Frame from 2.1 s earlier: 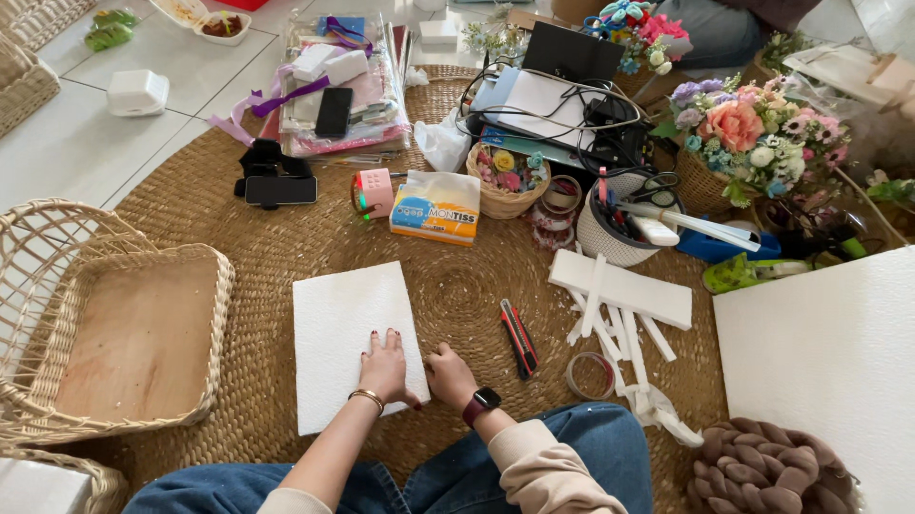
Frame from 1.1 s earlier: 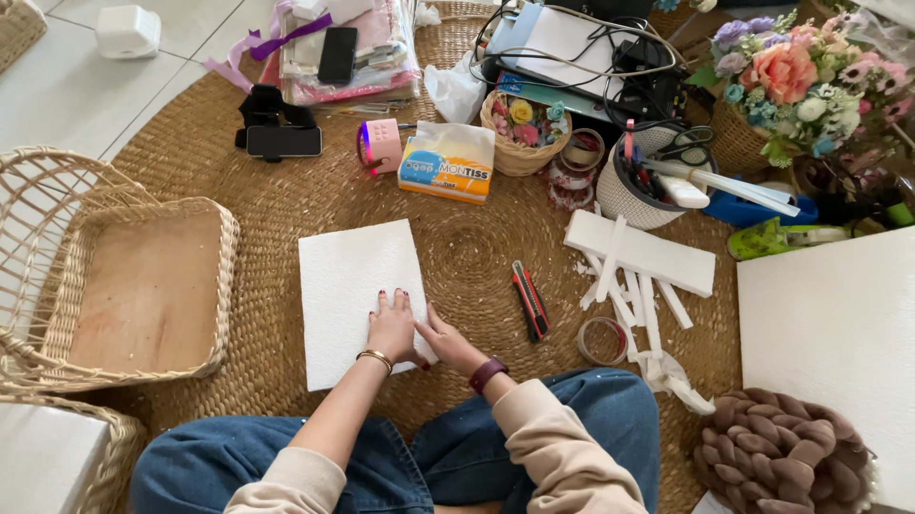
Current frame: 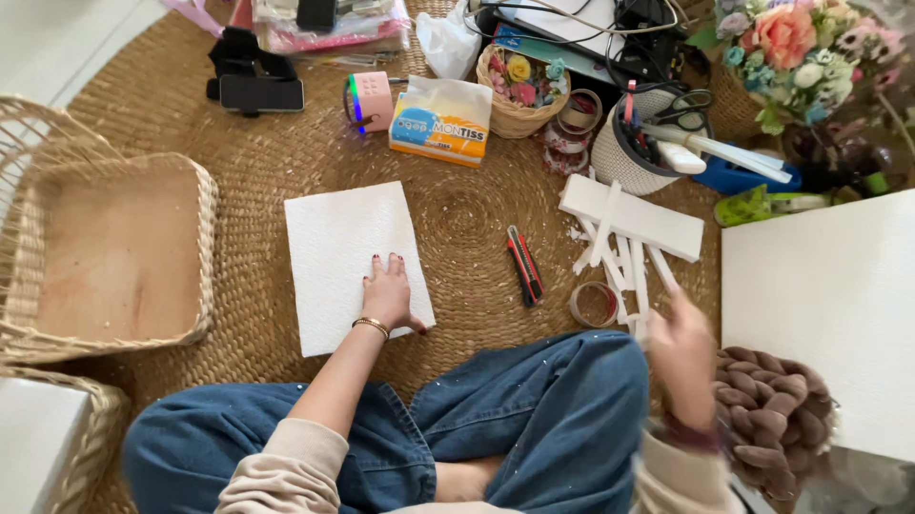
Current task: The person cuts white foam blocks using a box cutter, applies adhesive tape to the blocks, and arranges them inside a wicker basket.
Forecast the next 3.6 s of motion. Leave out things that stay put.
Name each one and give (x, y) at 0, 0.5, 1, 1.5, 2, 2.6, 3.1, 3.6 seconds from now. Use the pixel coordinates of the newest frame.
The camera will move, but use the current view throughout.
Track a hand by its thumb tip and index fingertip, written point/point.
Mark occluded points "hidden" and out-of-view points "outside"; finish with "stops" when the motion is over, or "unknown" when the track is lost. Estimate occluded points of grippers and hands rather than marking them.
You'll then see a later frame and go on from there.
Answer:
brown chunky knit bag: (765, 417) (736, 408) (730, 401) stops
large white foam sheet: (826, 307) (851, 283) (817, 375) stops
right hand: (648, 328)/(666, 296) (726, 443)/(761, 436) (801, 337)/(832, 350) (856, 440)/(891, 454) outside outside outside outside

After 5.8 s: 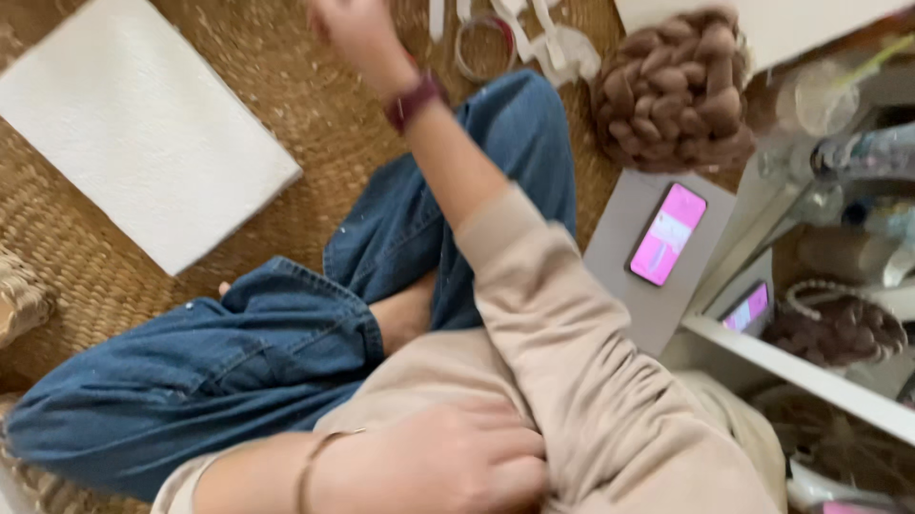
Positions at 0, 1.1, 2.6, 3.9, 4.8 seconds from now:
stack of cut white foam blocks: (147, 128) (165, 108) (142, 158) (192, 119) (214, 184)
left hand: (522, 499)/(506, 489) (141, 195)/(110, 158) (106, 250)/(62, 212) (135, 247)/outside (170, 252)/(74, 219)
right hand: (290, 22)/(307, 51) (277, 160)/(270, 120) (349, 11)/outside (297, 137)/(280, 77) (321, 123)/(325, 34)

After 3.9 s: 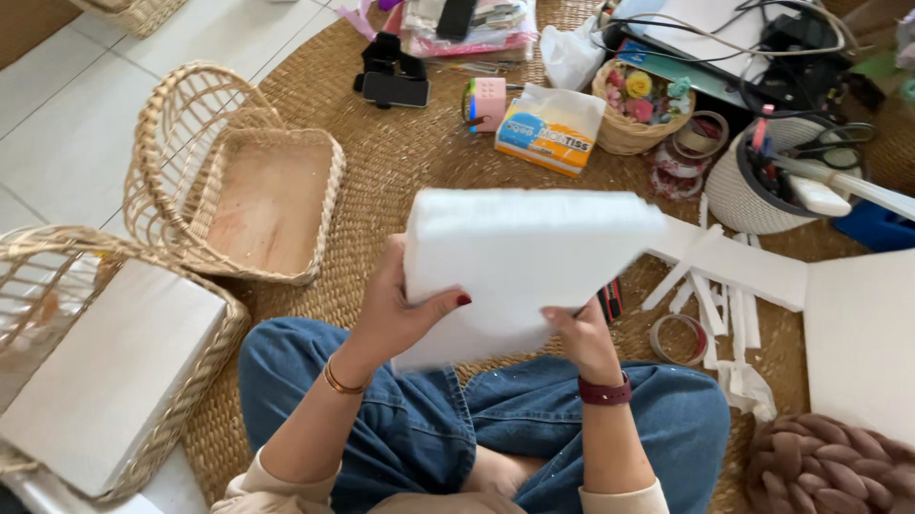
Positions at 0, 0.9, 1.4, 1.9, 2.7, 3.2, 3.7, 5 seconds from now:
stack of cut white foam blocks: (515, 271) (484, 299) (467, 318) (467, 322) (529, 295) (518, 256) (587, 235) (505, 271)
wicker basket with hood and wooden base: (257, 197) (257, 197) hidden hidden hidden hidden (272, 190) (470, 266)
left hand: (467, 308)/(433, 255) (448, 315)/(426, 271) (397, 315)/(385, 312) (391, 324)/(366, 343) unknown
right hand: (543, 311)/(557, 278) (562, 314)/(596, 277) outside outside (532, 333)/(551, 289) (507, 318)/(538, 287) (575, 298)/(618, 300) (505, 304)/(536, 307)

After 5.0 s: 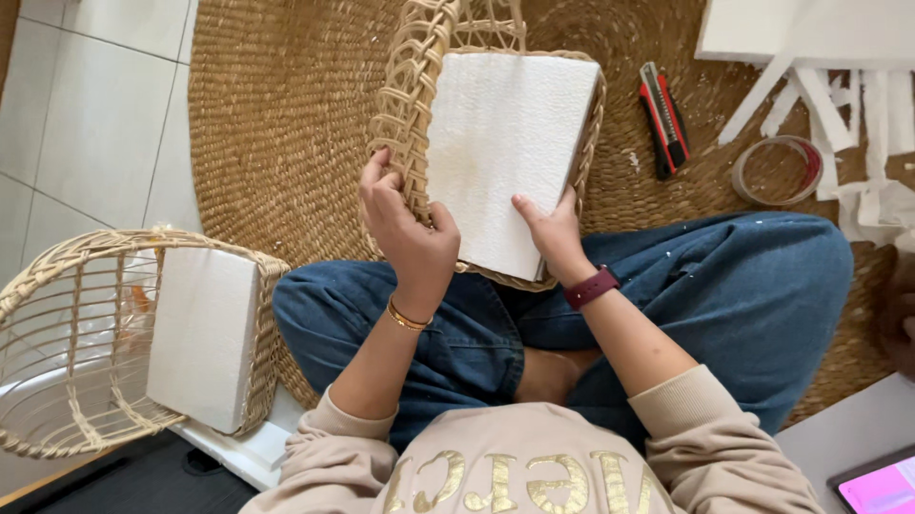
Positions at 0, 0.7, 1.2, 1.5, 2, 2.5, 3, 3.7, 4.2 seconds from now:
stack of cut white foam blocks: (500, 157) (575, 109) (516, 117) (442, 128) (366, 110) (375, 111) (369, 113) (354, 137) (374, 141)
red and black box cutter: (662, 120) (662, 120) (662, 120) (662, 120) (662, 120) (662, 120) (662, 120) (537, 155) (497, 215)
wicker basket with hood and wooden base: (465, 160) (339, 120) (290, 142) (260, 156) stops
left hand: (419, 217)/(410, 187) (201, 188)/(146, 167) unknown
right hand: (516, 195)/(560, 184) (610, 172)/(637, 148) (565, 182)/(624, 117) (541, 156)/(572, 79) (810, 38)/outside (703, 89)/(720, 47) (517, 282)/(530, 280) (548, 187)/(561, 175) (508, 209)/(511, 203)

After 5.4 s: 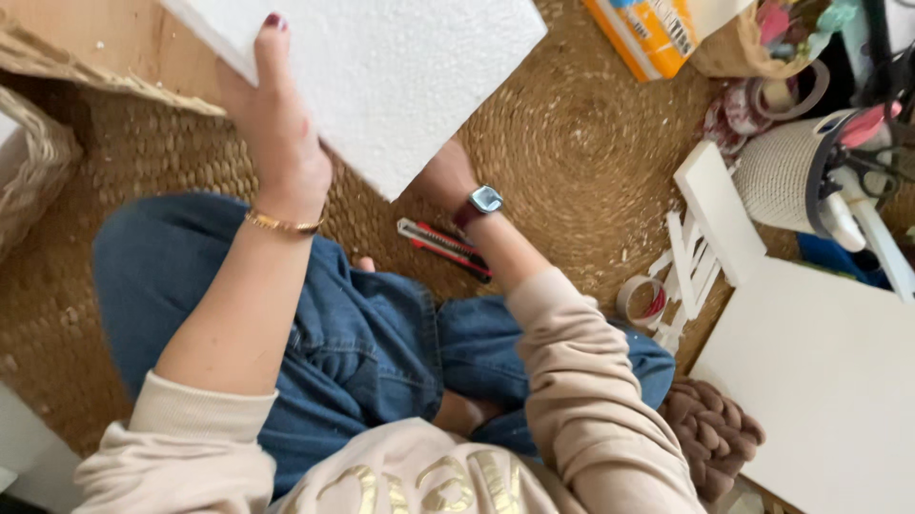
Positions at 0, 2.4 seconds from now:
right hand: (416, 157)/(410, 144) (657, 300)/(673, 296)

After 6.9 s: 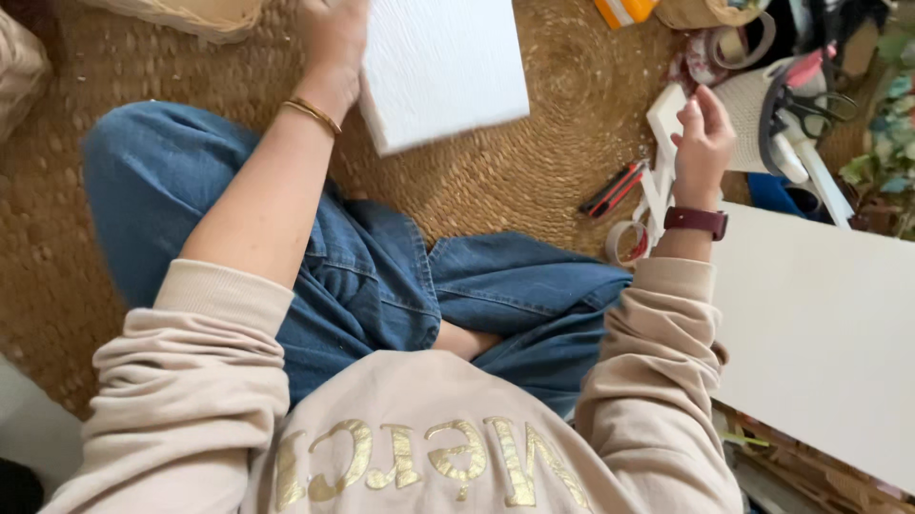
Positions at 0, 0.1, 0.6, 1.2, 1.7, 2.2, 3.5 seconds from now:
stack of cut white foam blocks: (443, 57) (453, 76) (462, 99) (462, 99) (462, 99) (462, 99) (472, 92)
roll of adhesive tape with red core: (626, 243) (626, 243) (626, 243) (583, 211) (531, 174) (481, 192) (584, 192)
left hand: (397, 8)/(386, 13) (411, 28)/(393, 34) (645, 480)/(638, 473) (561, 365)/(549, 349) (484, 189)/(478, 120) (499, 185)/(501, 163) (422, 130)/(400, 99)
right hand: (689, 117)/(694, 99) (703, 118)/(707, 101) (747, 169)/(740, 164) (644, 228)/(652, 223) (557, 206)/(565, 193) (518, 206)/(521, 179) (509, 193)/(525, 175)

